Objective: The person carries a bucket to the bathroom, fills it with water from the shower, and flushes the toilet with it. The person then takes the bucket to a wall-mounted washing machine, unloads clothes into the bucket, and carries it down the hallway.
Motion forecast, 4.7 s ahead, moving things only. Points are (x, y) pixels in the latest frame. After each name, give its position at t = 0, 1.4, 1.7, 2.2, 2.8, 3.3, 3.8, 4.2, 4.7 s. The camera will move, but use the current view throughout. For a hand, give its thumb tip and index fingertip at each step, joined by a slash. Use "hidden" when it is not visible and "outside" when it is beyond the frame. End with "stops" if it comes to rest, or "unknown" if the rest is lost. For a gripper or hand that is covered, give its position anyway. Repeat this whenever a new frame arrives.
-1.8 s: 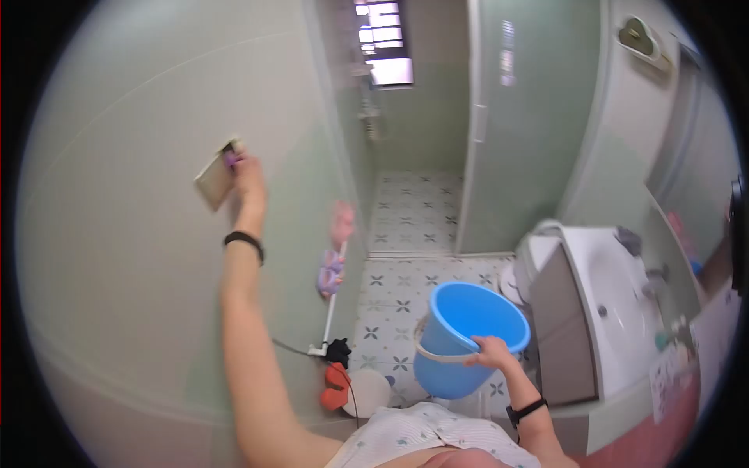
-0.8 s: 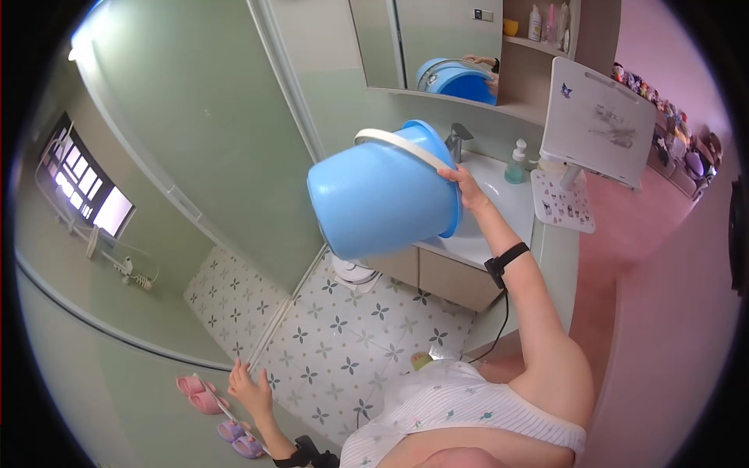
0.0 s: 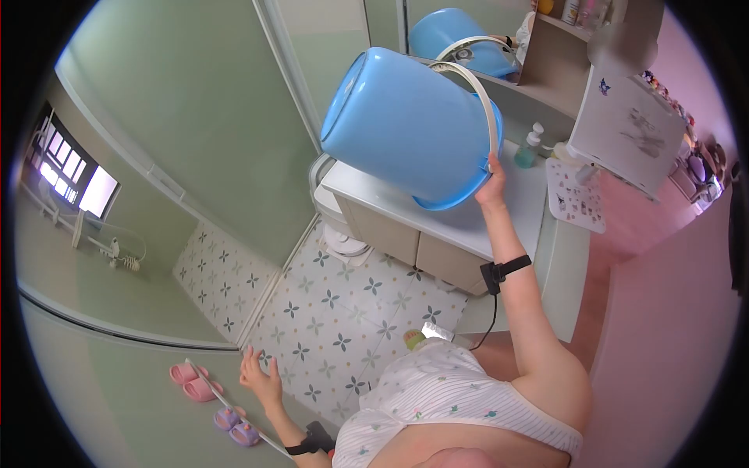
blue plastic bucket: (412, 129) (155, 282) (148, 264) (148, 259) (148, 258) (145, 256) stops
left hand: (274, 363)/(259, 353) (155, 304)/(164, 308) (155, 282)/(159, 284) (149, 269)/(151, 270) (149, 266)/(151, 268) (145, 264)/(147, 267) stops
right hand: (492, 153)/(477, 145) (172, 289)/(166, 291) (161, 261)/(156, 265) (129, 239)/(131, 238) (128, 259)/(128, 258) (117, 259)/(116, 260) (117, 256)/(115, 258) (118, 256)/(117, 259) (128, 255)/(128, 257)

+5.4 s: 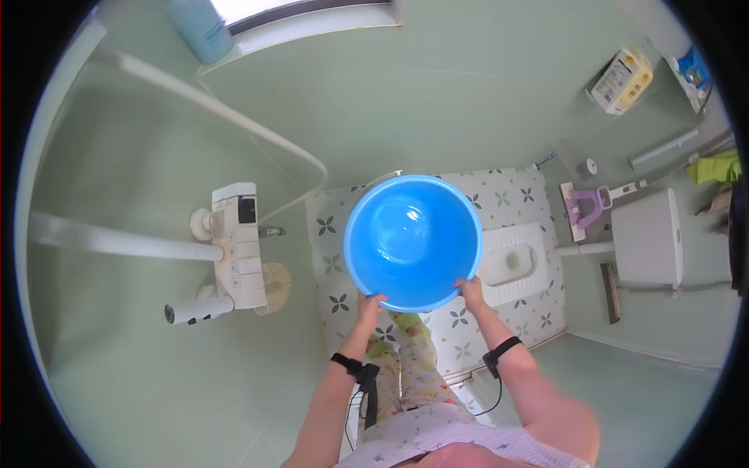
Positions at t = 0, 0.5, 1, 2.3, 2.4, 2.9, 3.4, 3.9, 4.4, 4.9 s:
blue plastic bucket: (413, 242) (427, 250) (425, 261) (444, 255) (441, 258) (465, 273) (526, 247) (591, 242) (572, 315) (515, 391)
left hand: (388, 297)/(380, 282) (397, 287)/(382, 264) (380, 294)/(370, 287) (406, 250)/(398, 236) (412, 249)/(402, 237) (479, 251)/(466, 234) (387, 306)/(382, 298) (395, 302)/(391, 292) (450, 369)/(446, 349) (470, 389)/(451, 370)
right hand: (458, 281)/(458, 275) (450, 298)/(448, 290) (475, 281)/(477, 269) (481, 271)/(488, 267) (469, 276)/(488, 265) (494, 274)/(493, 286) (572, 284)/(556, 284) (602, 301)/(594, 287) (596, 342)/(588, 340) (469, 439)/(473, 437)

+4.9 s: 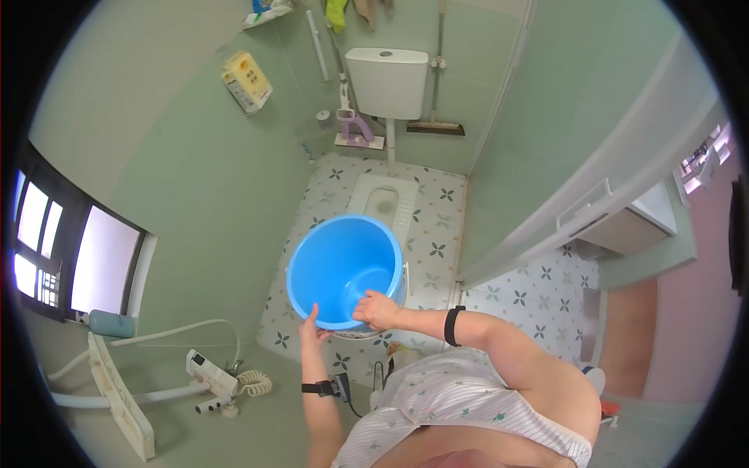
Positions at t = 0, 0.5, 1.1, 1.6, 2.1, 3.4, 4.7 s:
blue plastic bucket: (346, 274) (416, 254) (350, 149) (333, 110) (380, 238) (376, 227) (578, 361)
left hand: (316, 304)/(315, 309) (373, 255)/(367, 260) (356, 317)/(353, 310) (255, 302)/(249, 298) (365, 224)/(359, 212) (434, 257)/(417, 230) (572, 328)/(559, 326)
right hand: (368, 322)/(362, 318) (443, 307)/(451, 299) (434, 161)/(414, 164) (409, 133)/(389, 129) (416, 222)/(414, 233) (411, 230)/(400, 240) (551, 354)/(554, 350)

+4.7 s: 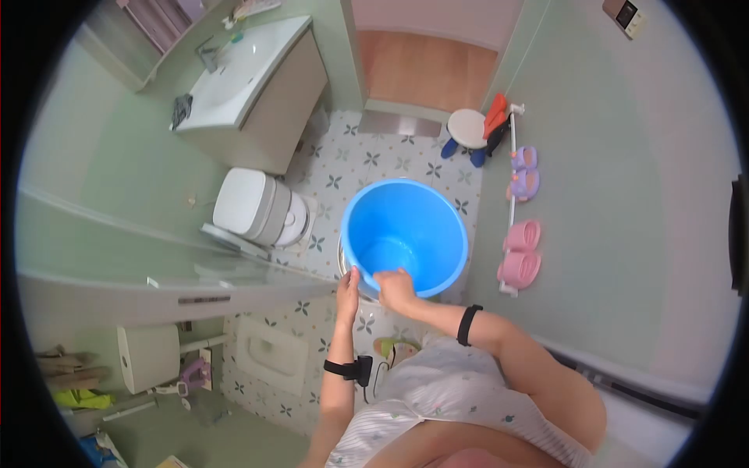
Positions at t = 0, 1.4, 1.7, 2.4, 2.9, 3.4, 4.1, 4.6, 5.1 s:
blue plastic bucket: (404, 239) outside outside outside outside outside outside outside outside
left hand: (350, 266)/(352, 270) outside outside outside outside outside outside outside outside
right hand: (384, 289)/(379, 284) (460, 0)/outside outside outside outside outside outside outside outside

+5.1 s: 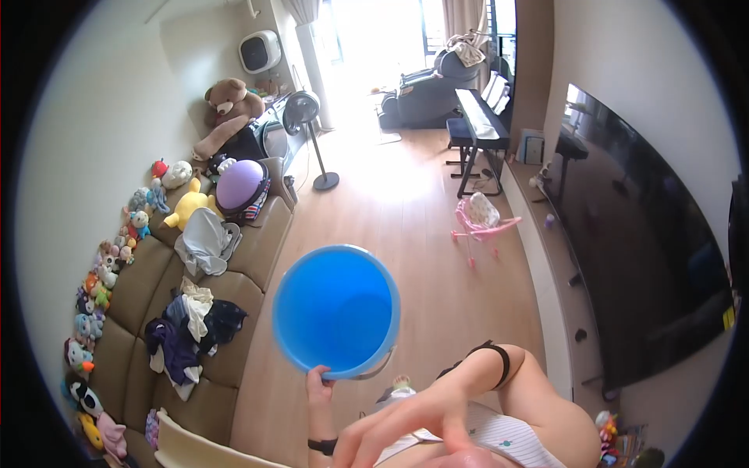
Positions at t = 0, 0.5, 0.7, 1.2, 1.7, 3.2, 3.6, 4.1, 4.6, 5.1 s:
blue plastic bucket: (336, 311) (368, 154) (372, 126) (367, 84) (355, 68) (277, 70) (270, 68) (269, 68) (271, 73) (271, 76)
left hand: (326, 366)/(321, 359) (355, 173)/(353, 174) (358, 139)/(357, 141) (354, 90)/(353, 92) (346, 72)/(345, 74) (268, 70)/(267, 71) stops
right hand: outside (421, 140)/(425, 141) (407, 107)/(411, 111) (381, 81)/(385, 80) (368, 65)/(368, 64) (282, 50)/(283, 47) (269, 48)/(272, 43) (274, 57)/(274, 55) (308, 89)/(316, 90) (309, 88)/(314, 90)

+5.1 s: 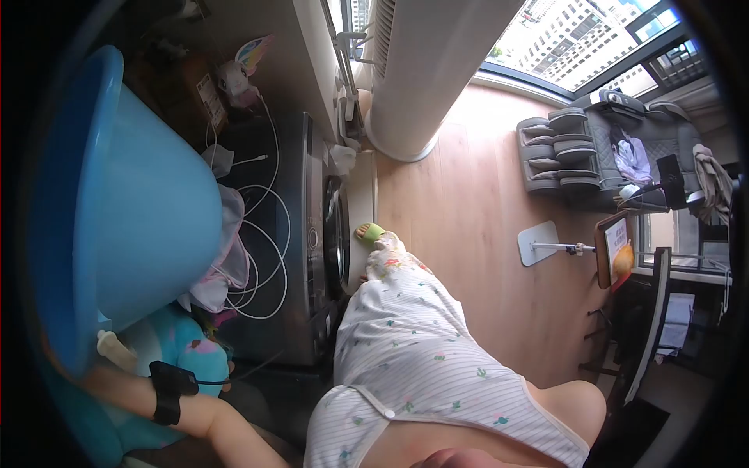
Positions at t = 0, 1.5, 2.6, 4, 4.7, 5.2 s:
blue plastic bucket: (123, 216) (64, 237) (72, 231) (71, 235) (59, 236) (43, 257)

